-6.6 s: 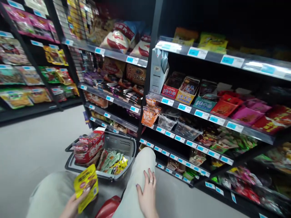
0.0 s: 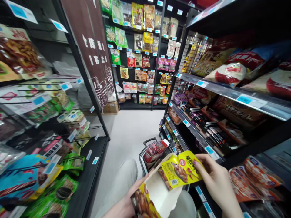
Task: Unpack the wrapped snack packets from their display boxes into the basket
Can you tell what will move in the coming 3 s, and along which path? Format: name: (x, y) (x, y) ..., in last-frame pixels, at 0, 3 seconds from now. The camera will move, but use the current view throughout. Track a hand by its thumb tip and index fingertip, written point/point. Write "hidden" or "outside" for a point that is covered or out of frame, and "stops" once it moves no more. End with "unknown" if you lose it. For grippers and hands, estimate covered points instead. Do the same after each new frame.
yellow snack display box: (157, 191) (161, 164)
left hand: (153, 175)/(164, 179) (154, 161)/(158, 162)
right hand: (194, 163)/(193, 161) (190, 175)/(192, 178)

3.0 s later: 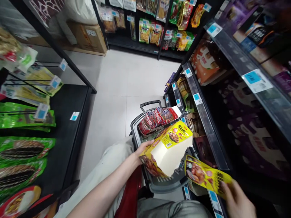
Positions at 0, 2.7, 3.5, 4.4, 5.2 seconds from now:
yellow snack display box: (166, 150) (165, 165) (169, 160) (170, 159) (168, 157)
bunch of yellow snack packets: hidden hidden (184, 146) (174, 150) hidden
yellow snack packet: hidden hidden (198, 166) (223, 160) (176, 147)
left hand: (155, 142)/(161, 146) (163, 150)/(168, 154) (163, 146)/(169, 150) (163, 146)/(170, 150) (160, 144)/(168, 148)

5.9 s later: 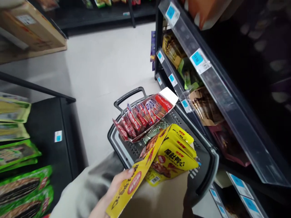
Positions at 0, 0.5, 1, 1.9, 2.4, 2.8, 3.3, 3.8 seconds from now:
yellow snack display box: (152, 179) (157, 183) (162, 188) (149, 179) (151, 179) (153, 179) (156, 179) (157, 193)
yellow snack packet: (170, 160) (172, 164) (174, 170) hidden hidden hidden hidden hidden
pair of yellow snack packets: hidden hidden outside (160, 161) (169, 162) (168, 162) (166, 163) hidden
pair of yellow snack packets: hidden hidden hidden hidden hidden hidden (275, 217) outside

